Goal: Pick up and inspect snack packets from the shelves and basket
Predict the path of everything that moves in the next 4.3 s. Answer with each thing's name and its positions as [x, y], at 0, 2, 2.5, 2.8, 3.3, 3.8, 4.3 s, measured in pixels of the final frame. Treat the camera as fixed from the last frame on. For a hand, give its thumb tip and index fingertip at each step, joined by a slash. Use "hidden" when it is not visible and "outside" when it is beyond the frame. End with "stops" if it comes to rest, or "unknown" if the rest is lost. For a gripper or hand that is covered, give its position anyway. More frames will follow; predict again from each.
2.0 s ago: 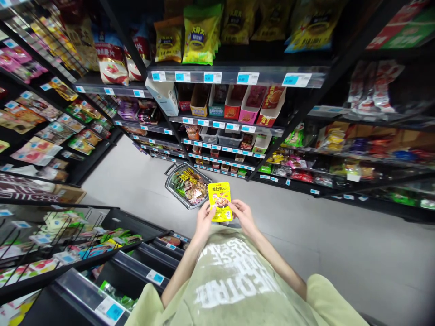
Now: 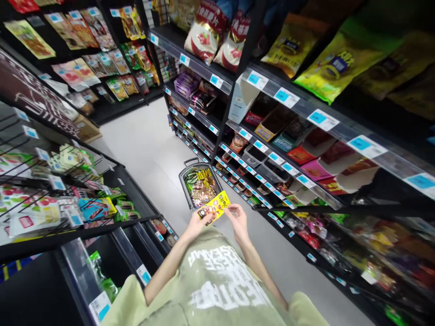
yellow snack packet: [214, 208] [224, 173] [221, 165] stops
left hand: [212, 214]/[214, 209] [214, 224]/[205, 223] [210, 221]/[200, 219] unknown
right hand: [225, 209]/[230, 207] [225, 174]/[224, 172] [224, 167]/[225, 166] [224, 166]/[226, 166] [217, 167]/[217, 167] [212, 171]/[211, 170] [213, 176]/[213, 172]

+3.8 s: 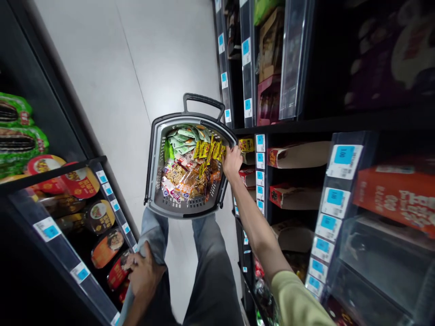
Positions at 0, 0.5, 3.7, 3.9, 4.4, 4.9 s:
grey shopping basket: [190, 166] [190, 170] outside stops
left hand: [160, 260]/[146, 243] [154, 271]/[146, 252] unknown
right hand: [227, 155]/[227, 148] [224, 167]/[226, 158] unknown

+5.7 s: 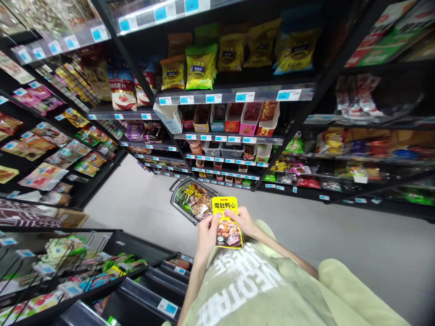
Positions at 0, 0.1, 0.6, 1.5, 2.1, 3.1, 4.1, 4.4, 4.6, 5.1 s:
yellow snack packet: [227, 222] [226, 221] [224, 220] [224, 219] [227, 214] [221, 211] [219, 209] stops
right hand: [226, 212]/[223, 221] [226, 212]/[223, 221] [225, 208]/[225, 221] [227, 206]/[225, 220] [231, 202]/[227, 215] [227, 209]/[228, 220] [221, 214]/[219, 215] [224, 206]/[221, 209] stops

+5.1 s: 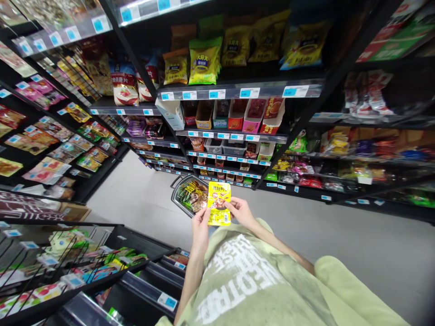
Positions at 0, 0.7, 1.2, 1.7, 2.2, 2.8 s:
yellow snack packet: [220, 204] [220, 203] [220, 204] [220, 203] [219, 204] [211, 204]
left hand: [211, 208]/[212, 206] [211, 208]/[209, 208] [211, 208]/[209, 209] [210, 208]/[208, 209] [216, 211]/[211, 206] [204, 211]/[201, 207]
right hand: [225, 203]/[223, 206] [227, 202]/[224, 205] [226, 202]/[224, 206] [226, 202]/[223, 205] [224, 203]/[221, 204] [207, 209]/[208, 209]

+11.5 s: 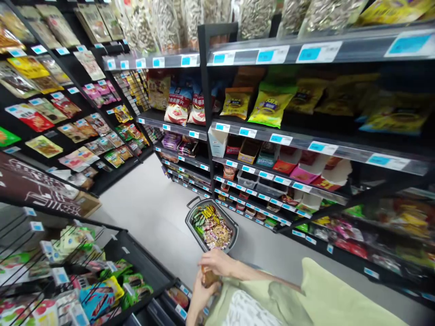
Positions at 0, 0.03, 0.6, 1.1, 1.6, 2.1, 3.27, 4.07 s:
orange and clear snack packet: [210, 276] [210, 276] [236, 270] [263, 290] [271, 306] [281, 322] [284, 315] hidden
orange and clear snack packet: hidden hidden [247, 259] [307, 283] [305, 289] [303, 294] [311, 298] [310, 306]
left hand: [219, 284]/[215, 270] [220, 284]/[216, 271] [257, 296]/[233, 273] [271, 301]/[253, 274] [283, 322]/[271, 287] outside/[289, 311] [272, 296]/[273, 290] unknown
right hand: [206, 268]/[199, 268] [207, 267]/[199, 267] [251, 275]/[246, 265] [314, 290]/[304, 277] [312, 302]/[299, 280] [312, 304]/[298, 281] [318, 305]/[306, 287] [317, 315]/[302, 292]

